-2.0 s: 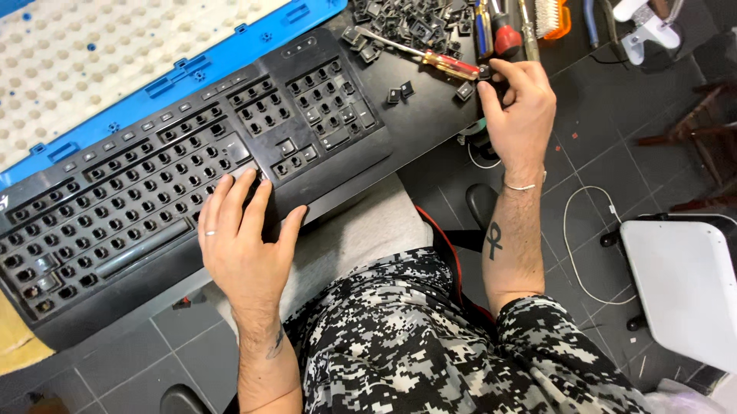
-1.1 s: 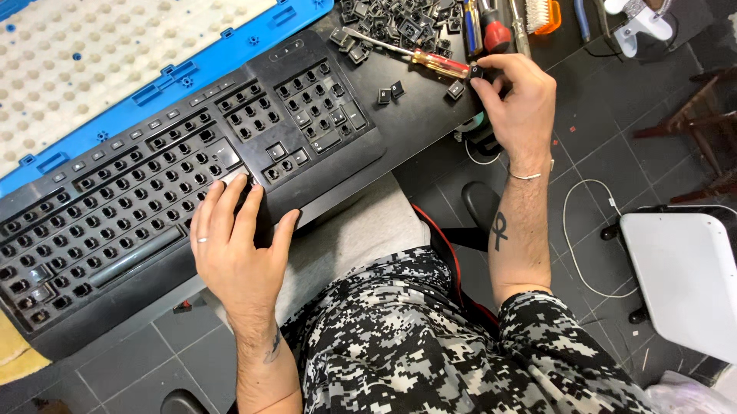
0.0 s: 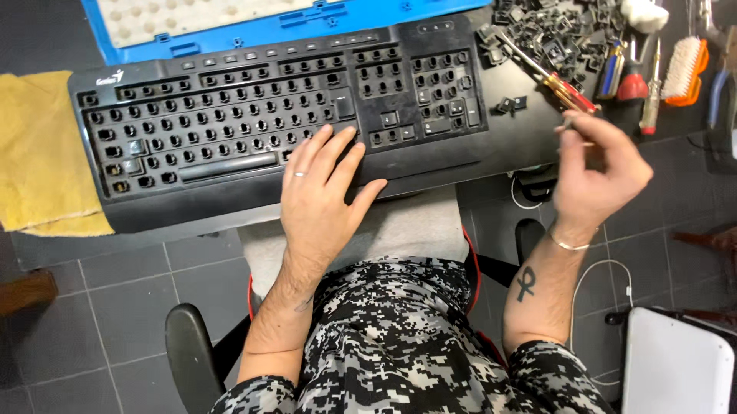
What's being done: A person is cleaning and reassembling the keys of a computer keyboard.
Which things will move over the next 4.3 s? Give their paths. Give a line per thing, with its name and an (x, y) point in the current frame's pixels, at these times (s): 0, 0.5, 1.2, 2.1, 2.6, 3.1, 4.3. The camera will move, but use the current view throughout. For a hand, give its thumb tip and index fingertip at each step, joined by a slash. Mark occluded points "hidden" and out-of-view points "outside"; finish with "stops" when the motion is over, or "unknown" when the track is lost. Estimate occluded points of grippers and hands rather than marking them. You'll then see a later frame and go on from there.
small black keycap: (568, 122) (453, 146) (471, 135) hidden hidden hidden hidden
left hand: (384, 176)/(361, 147) (390, 178)/(365, 144) (391, 177)/(367, 143) (388, 173)/(367, 144) (388, 171)/(367, 143) (387, 172)/(366, 144) (335, 202)/(318, 185)
right hand: (573, 126)/(573, 117) (448, 147)/(459, 145) (465, 134)/(476, 131) (592, 85)/(575, 72) (568, 51)/(561, 35) (591, 27)/(583, 11) (350, 197)/(343, 180)

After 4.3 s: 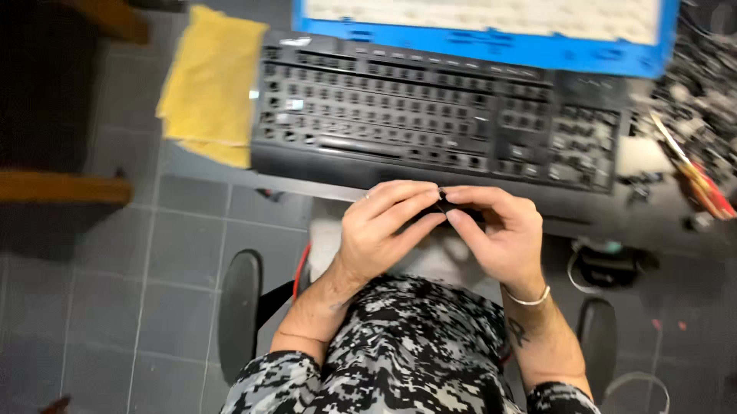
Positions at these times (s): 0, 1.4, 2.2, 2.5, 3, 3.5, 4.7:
black Ctrl keycap: (443, 202) (273, 132) (271, 125) (274, 128) stops
left hand: (443, 214)/(440, 193) (265, 134)/(265, 125) (262, 130)/(266, 111) (264, 130)/(266, 107) (265, 123)/(268, 112) (258, 119)/(260, 103) (210, 133)/(214, 123)
right hand: (449, 213)/(450, 196) (285, 133)/(278, 132) (286, 134)/(274, 127) (287, 131)/(276, 128) (281, 140)/(273, 131) (282, 152)/(281, 131) outside

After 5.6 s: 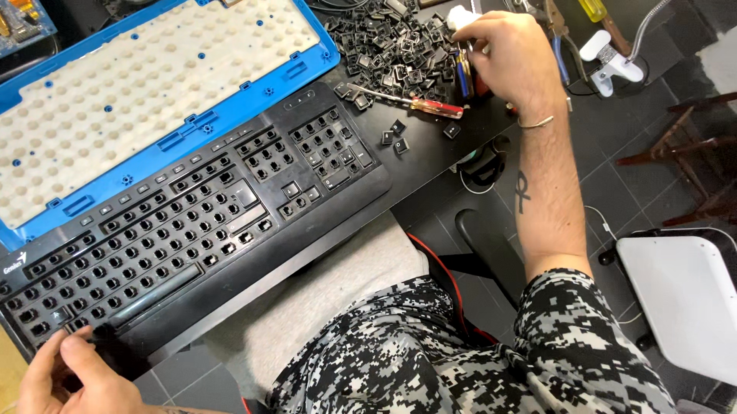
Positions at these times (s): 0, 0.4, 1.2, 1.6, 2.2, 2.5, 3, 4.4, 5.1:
black Ctrl keycap: hidden hidden hidden hidden (440, 49) (426, 53) (423, 71) (253, 228) (248, 230)
left hand: (66, 339)/(58, 331) (66, 338)/(65, 328) (65, 335)/(67, 329) (63, 336)/(68, 329) (69, 339)/(69, 328) (72, 339)/(72, 328) (69, 339)/(72, 330) (66, 335)/(66, 332) (245, 233)/(222, 213)
right hand: (487, 50)/(455, 40) (475, 56)/(455, 44) (445, 61)/(428, 45) (446, 58)/(430, 41) (448, 56)/(434, 44) (439, 54)/(431, 48) (427, 77)/(422, 63) (261, 224)/(258, 228) (263, 224)/(258, 226)

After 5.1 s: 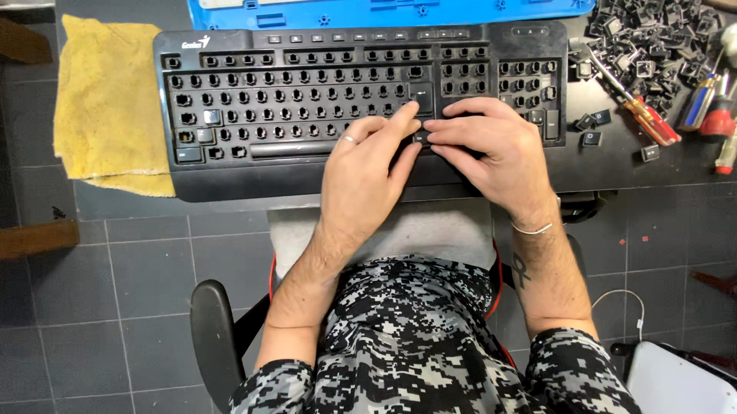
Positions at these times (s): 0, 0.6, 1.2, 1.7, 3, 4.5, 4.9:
left hand: (414, 138)/(415, 107) (413, 144)/(422, 122) (410, 139)/(418, 116) (413, 151)/(418, 124) (410, 141)/(408, 124) (400, 143)/(405, 132) (403, 143)/(409, 132)
right hand: (433, 139)/(430, 139) (444, 131)/(440, 125) (425, 153)/(420, 142) (430, 149)/(425, 144) (434, 145)/(428, 132) (714, 77)/(718, 64) (703, 77)/(704, 52)

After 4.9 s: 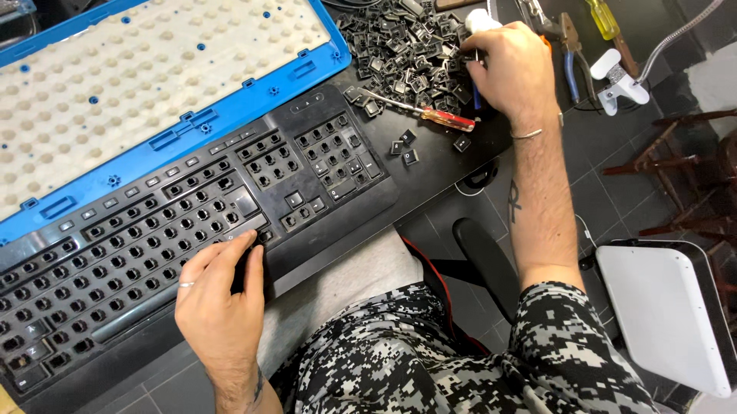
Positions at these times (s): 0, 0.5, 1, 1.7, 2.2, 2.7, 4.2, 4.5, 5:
small black number keycap: hidden (461, 38) (358, 156) (338, 170) (336, 166) hidden (342, 171) stops
left hand: (252, 245)/(249, 235) (249, 245)/(244, 234) (249, 245)/(245, 235) (257, 244)/(252, 233) (343, 200)/(334, 177) (339, 201)/(337, 177) (343, 204)/(336, 182) stops
right hand: (475, 65)/(464, 47) (469, 47)/(457, 39) (354, 160)/(349, 150) (339, 175)/(339, 173) (340, 175)/(338, 173) (342, 184)/(335, 177) (468, 55)/(461, 42) (465, 50)/(459, 40) (484, 29)/(481, 13)

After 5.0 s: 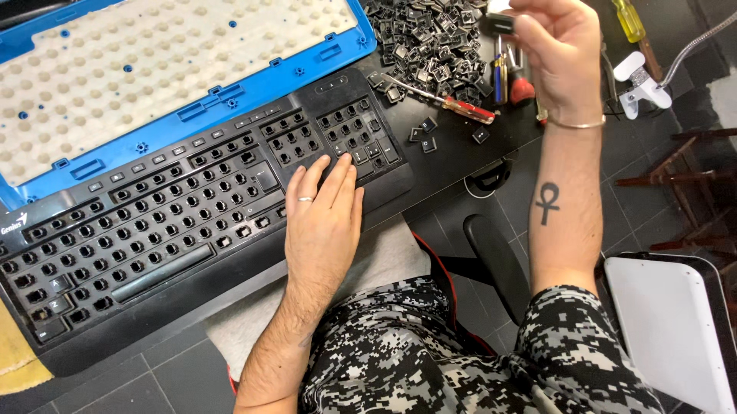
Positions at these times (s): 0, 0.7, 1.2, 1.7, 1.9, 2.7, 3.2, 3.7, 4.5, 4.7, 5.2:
wide black keycap: (499, 24) (417, 109) (358, 181) (255, 248) (151, 298) (38, 296) (33, 299) (19, 305) (25, 305) stops
left hand: (359, 188)/(353, 168) (361, 187)/(357, 160) (347, 186)/(345, 169) (241, 249)/(242, 241) (152, 297)/(135, 291) (28, 295)/(32, 287) (26, 300)/(23, 288) (26, 297)/(21, 295) (22, 297)/(21, 296) (12, 300)/(17, 297) outside
right hand: (512, 19)/(510, 2) (419, 112)/(405, 101) (363, 185)/(353, 170) (375, 159)/(376, 150) (375, 165)/(378, 159) (368, 166)/(371, 160) (140, 310)/(87, 286) (84, 356)/(35, 301) (94, 354)/(42, 300) (99, 355)/(40, 299) (116, 361)/(76, 328)

